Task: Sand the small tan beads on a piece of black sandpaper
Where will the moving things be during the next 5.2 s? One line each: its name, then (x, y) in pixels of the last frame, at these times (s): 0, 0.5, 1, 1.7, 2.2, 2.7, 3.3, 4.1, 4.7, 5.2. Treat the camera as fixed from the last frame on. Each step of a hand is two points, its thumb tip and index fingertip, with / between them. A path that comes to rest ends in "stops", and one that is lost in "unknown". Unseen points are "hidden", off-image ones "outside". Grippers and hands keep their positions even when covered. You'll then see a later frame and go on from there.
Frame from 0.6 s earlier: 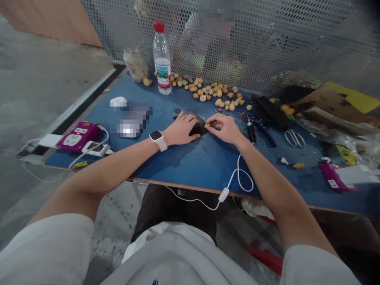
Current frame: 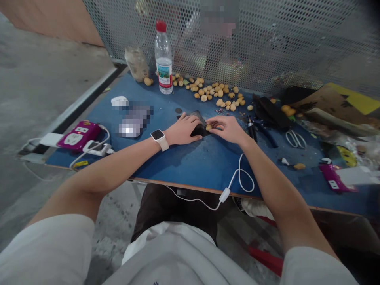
white cable with inline switch: (224, 195) (224, 195) (224, 195) (224, 195) (224, 195) (224, 195) (213, 148) (217, 141) stops
right hand: (205, 130)/(203, 126) (205, 128)/(206, 126) (203, 130)/(203, 127) (202, 129)/(200, 127) (225, 120)/(231, 120) (225, 193)/(222, 188) (212, 149)/(210, 152) (216, 141)/(211, 142) stops

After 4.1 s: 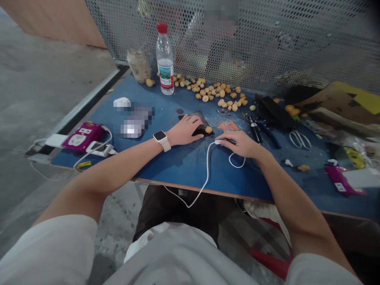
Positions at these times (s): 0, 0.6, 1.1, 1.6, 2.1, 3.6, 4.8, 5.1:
black mini rotary tool: (255, 131) (255, 131) (255, 131) (255, 131) (253, 125) (245, 126) stops
left hand: (202, 135)/(203, 127) (202, 135)/(202, 127) (202, 135)/(202, 127) (202, 135)/(202, 127) (202, 135)/(201, 127) (214, 148)/(215, 148) stops
right hand: (217, 141)/(213, 143) (217, 143)/(213, 144) (217, 143)/(213, 144) (216, 143)/(213, 143) (242, 128)/(248, 122) (245, 112)/(239, 118) stops

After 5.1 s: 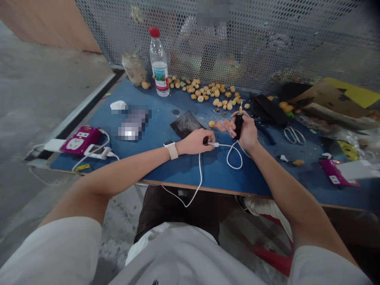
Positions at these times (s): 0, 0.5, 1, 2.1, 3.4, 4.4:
black sandpaper piece: (187, 125) (187, 125) (187, 125) (196, 131) stops
small tan bead: (211, 123) (211, 123) (211, 123) (210, 122) (204, 129) (205, 134)
left hand: (213, 147)/(211, 145) (212, 147)/(210, 146) (214, 147)/(211, 146) (199, 141)/(197, 120) (201, 143)/(200, 121) (201, 144)/(201, 122)
right hand: (239, 112)/(233, 117) (239, 112)/(233, 117) (235, 114)/(233, 117) (207, 124)/(209, 123) (205, 132)/(201, 131) (205, 134)/(201, 134)

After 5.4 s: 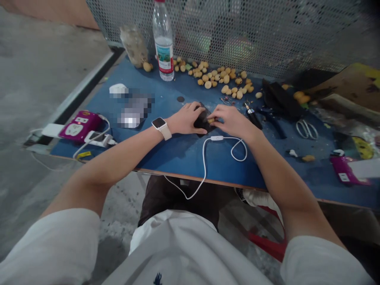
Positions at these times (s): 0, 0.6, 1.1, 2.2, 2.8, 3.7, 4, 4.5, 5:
smartphone in black case: (134, 112) (135, 111) (134, 107) (127, 107) (125, 110) stops
left hand: (206, 135)/(206, 112) (167, 112)/(134, 87) (160, 111)/(128, 80) (155, 109)/(123, 90) (202, 130)/(203, 116) (204, 130)/(204, 115) stops

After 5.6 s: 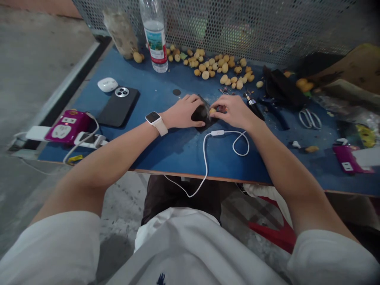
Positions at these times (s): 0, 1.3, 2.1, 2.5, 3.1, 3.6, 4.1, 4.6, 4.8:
small tan bead: (213, 112) (217, 114) (219, 117) (216, 112) (218, 113) (218, 113) (218, 107) stops
left hand: (203, 126)/(206, 108) (204, 126)/(205, 106) (205, 126)/(205, 107) (204, 126)/(207, 110) (205, 126)/(208, 111) (201, 122)/(204, 102) (201, 122)/(203, 104) (205, 117)/(202, 104) (206, 121)/(203, 105)
right hand: (206, 117)/(207, 115) (212, 117)/(211, 115) (215, 121)/(214, 119) (213, 115)/(209, 113) (214, 115)/(209, 114) (214, 116)/(210, 114) (213, 112)/(208, 109) (215, 111)/(209, 110) (216, 111)/(209, 107)

